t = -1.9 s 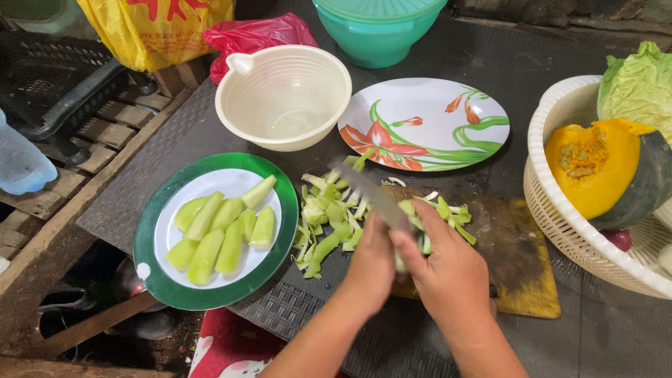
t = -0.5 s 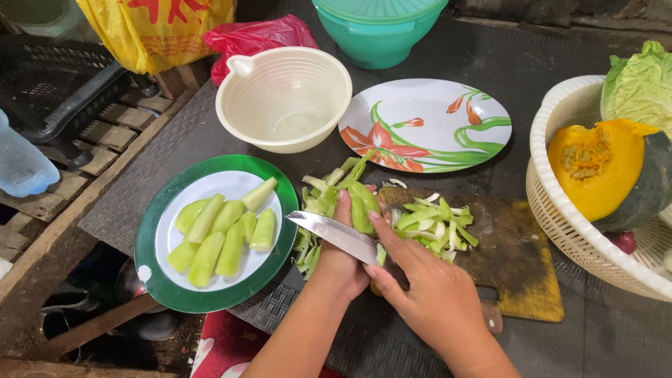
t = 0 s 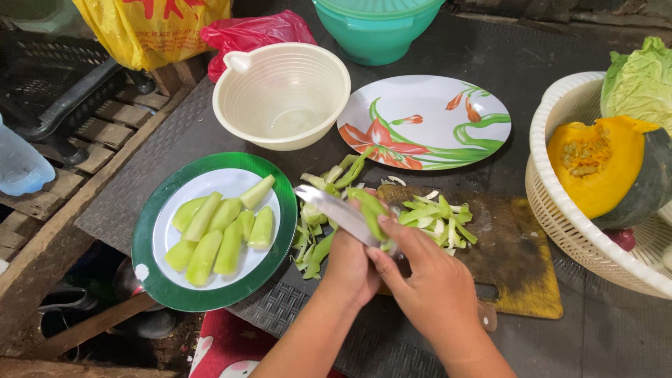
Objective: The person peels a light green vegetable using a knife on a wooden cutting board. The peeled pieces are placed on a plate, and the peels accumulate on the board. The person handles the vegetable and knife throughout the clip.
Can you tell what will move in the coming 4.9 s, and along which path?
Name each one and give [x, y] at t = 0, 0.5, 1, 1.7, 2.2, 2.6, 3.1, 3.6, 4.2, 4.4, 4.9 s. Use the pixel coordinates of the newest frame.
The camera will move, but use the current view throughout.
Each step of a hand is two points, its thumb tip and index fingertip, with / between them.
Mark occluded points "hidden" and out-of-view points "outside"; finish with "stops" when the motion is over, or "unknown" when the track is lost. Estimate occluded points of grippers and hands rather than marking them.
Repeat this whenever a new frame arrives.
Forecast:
kitchen knife with wooden handle: [362, 231] [373, 239] [377, 225] [375, 229] [386, 220] [413, 198] [428, 200] [368, 251] [366, 243] stops
light green vegetable wedge: [372, 214] [385, 220] [395, 227] [394, 229] [406, 235] [389, 227] [356, 210] [352, 206] [356, 204] [360, 205] [369, 208]
left hand: [352, 199]/[374, 196] [365, 206]/[374, 204] [373, 223]/[370, 205] [377, 238]/[370, 206] [376, 227]/[372, 213] [368, 219]/[372, 204] [343, 207]/[350, 191] [331, 197]/[351, 189] [338, 199]/[354, 181] [345, 201]/[361, 182] [353, 205]/[370, 185]
right hand: [370, 255]/[382, 218] [377, 260]/[401, 199] [381, 245]/[405, 212] [375, 248]/[414, 213] [384, 236]/[413, 222] [423, 220]/[431, 210] [432, 213]/[443, 181] [370, 270]/[383, 214] [368, 264]/[370, 215] [371, 260]/[376, 224] [377, 264]/[381, 207]

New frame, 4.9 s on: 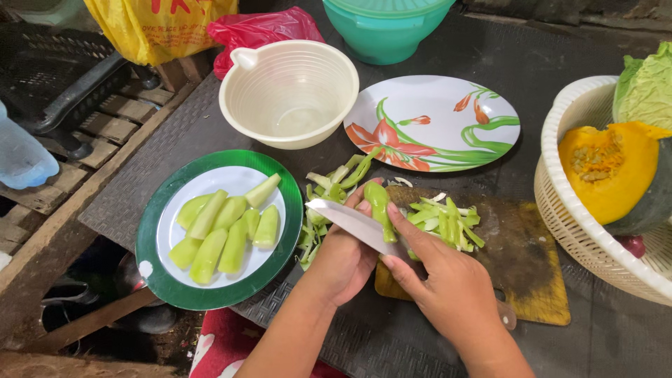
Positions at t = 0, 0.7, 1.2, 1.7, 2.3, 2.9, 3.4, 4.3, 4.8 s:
kitchen knife with wooden handle: [380, 240] [381, 226] [383, 228] [389, 226] [402, 212] [447, 225] [469, 227] [460, 236] [461, 205]
light green vegetable wedge: [379, 207] [395, 215] [400, 221] [406, 244] [407, 260] [404, 247] [384, 234] [383, 231] [385, 220]
left hand: [364, 203]/[380, 183] [382, 218]/[396, 193] [385, 224]/[394, 205] [389, 238]/[402, 219] [399, 230]/[416, 223] [395, 223]/[429, 219] [372, 209]/[410, 208] [370, 206]/[405, 203] [374, 214]/[386, 195]
right hand: [387, 264]/[392, 206] [391, 253]/[407, 206] [387, 254]/[409, 195] [390, 248]/[421, 218] [406, 234]/[422, 218] [472, 209]/[425, 223] [498, 202]/[448, 209] [490, 206]/[442, 221] [463, 219]/[521, 192]

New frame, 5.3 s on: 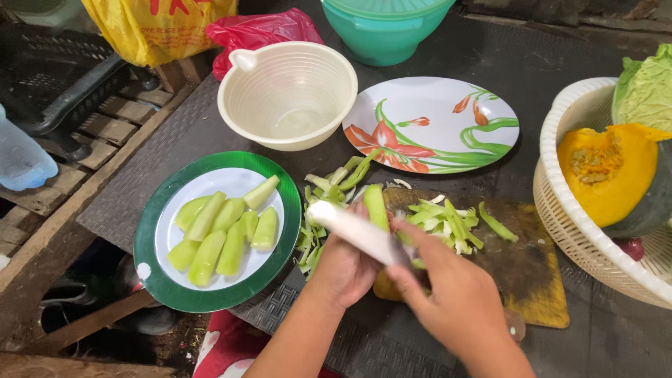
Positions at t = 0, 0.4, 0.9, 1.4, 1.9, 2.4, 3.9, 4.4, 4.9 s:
kitchen knife with wooden handle: [385, 249] [383, 253] [386, 246] [401, 213] [412, 226] [391, 244] [392, 233] [408, 225] [447, 209]
light green vegetable wedge: [376, 211] [372, 212] [383, 216] [398, 251] [383, 230] [381, 216] [409, 231] [408, 264] [400, 237]
left hand: [358, 204]/[378, 197] [353, 203]/[377, 196] [371, 214]/[389, 203] [383, 232]/[408, 214] [363, 221]/[379, 198] [363, 226]/[373, 198] [387, 234]/[397, 234] [402, 253]/[413, 236] [375, 228]/[400, 226]
right hand: [391, 272]/[402, 223] [384, 274]/[388, 214] [391, 270]/[400, 210] [418, 250]/[426, 220] [421, 247]/[444, 194] [389, 265]/[395, 207] [400, 258]/[424, 204] [413, 248]/[433, 227] [455, 221]/[440, 214]

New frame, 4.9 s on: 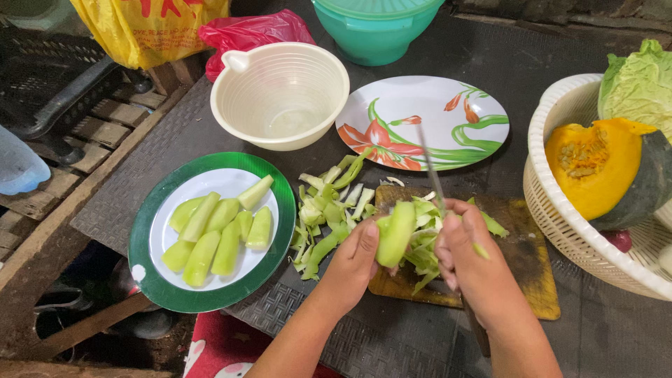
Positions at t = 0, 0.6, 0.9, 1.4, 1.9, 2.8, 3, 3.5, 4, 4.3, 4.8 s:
kitchen knife with wooden handle: [441, 206] [408, 215] [436, 203] [413, 223] [398, 231] [381, 243] [386, 238] [390, 231] [404, 216] [421, 204] [396, 235]
light green vegetable wedge: [396, 234] [401, 251] [410, 245] [385, 222] [367, 213] [379, 214] [386, 212] [394, 212] [386, 226] [394, 224] [365, 214]
left hand: [371, 226]/[396, 223] [382, 237]/[406, 232] [385, 233]/[408, 231] [385, 239]/[384, 213] [362, 220]/[367, 194] [355, 207]/[374, 196] [374, 220]/[379, 195] [372, 218]/[379, 198] [385, 233]/[383, 211] [377, 228]/[381, 207] [354, 211]/[362, 189]
right hand: [449, 217]/[435, 211] [414, 241]/[428, 215] [439, 220]/[436, 224] [419, 244]/[428, 195] [400, 247]/[404, 207] [382, 263]/[403, 207] [390, 256]/[414, 215] [392, 251]/[419, 216] [404, 236]/[422, 221] [427, 226]/[426, 223] [400, 252]/[411, 202]

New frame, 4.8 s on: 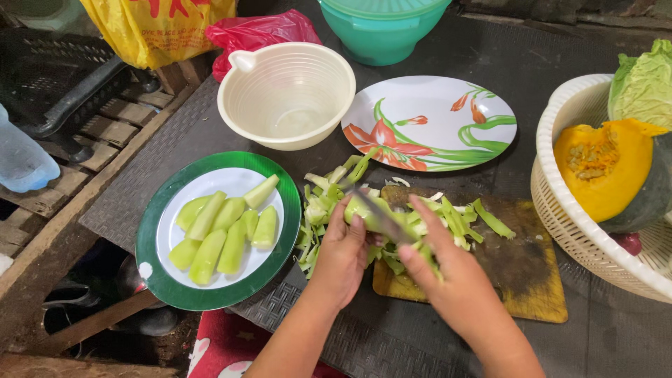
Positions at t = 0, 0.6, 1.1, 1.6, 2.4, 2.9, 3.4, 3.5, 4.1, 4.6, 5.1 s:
kitchen knife with wooden handle: [399, 235] [378, 256] [375, 260] [377, 243] [396, 239] [418, 228] [412, 228] [412, 228] [414, 244] [441, 206] [392, 237]
light green vegetable wedge: [369, 213] [366, 217] [375, 219] [388, 219] [367, 209] [376, 203] [380, 209] [381, 209] [384, 194] [364, 194] [368, 196]
left hand: [357, 211]/[365, 188] [342, 195]/[366, 191] [351, 195]/[379, 196] [362, 200]/[387, 200] [358, 202]/[352, 178] [347, 178]/[376, 173] [356, 182]/[383, 176] [357, 180]/[385, 178] [360, 181]/[379, 174] [331, 184]/[357, 168] [344, 189]/[364, 175]
right hand: [403, 252]/[415, 201] [382, 276]/[394, 210] [380, 282]/[395, 202] [380, 267]/[407, 203] [397, 265]/[419, 225] [418, 238]/[409, 233] [412, 241]/[403, 229] [410, 238]/[403, 237] [416, 230]/[402, 235] [442, 225]/[435, 194] [392, 254]/[399, 197]

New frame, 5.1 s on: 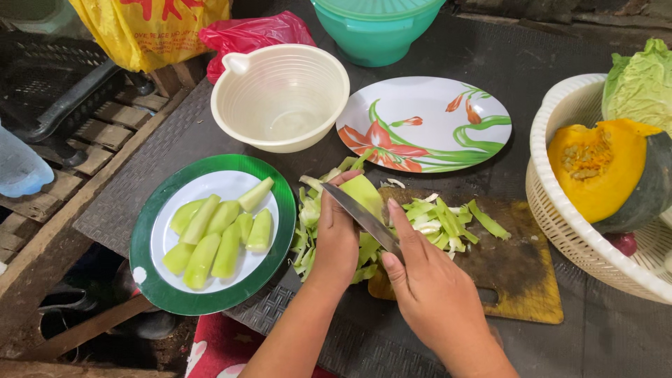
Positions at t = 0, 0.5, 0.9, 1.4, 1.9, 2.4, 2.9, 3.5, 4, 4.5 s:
kitchen knife with wooden handle: [386, 239] [377, 225] [426, 218] [385, 229] [433, 213] [425, 222] [424, 238] [423, 236] [412, 222] [403, 221]
light green vegetable wedge: [362, 198] [369, 201] [373, 216] [377, 206] [359, 208] [354, 205] [353, 213] [334, 194] [366, 207] [392, 224]
left hand: [338, 191]/[358, 177] [347, 201]/[364, 189] [346, 206]/[366, 193] [352, 207]/[365, 192] [331, 205]/[344, 187] [330, 207]/[337, 206] [330, 204]/[338, 204] [326, 198]/[354, 196] [351, 211]/[371, 208] [382, 229]/[398, 211]
right hand: [386, 256]/[393, 199] [383, 249]/[385, 201] [423, 228]/[439, 183] [392, 252]/[391, 199] [441, 227]/[450, 188] [430, 236]/[432, 206] [437, 229]/[441, 210] [415, 264]/[441, 205] [411, 244]/[429, 201] [406, 240]/[425, 192]

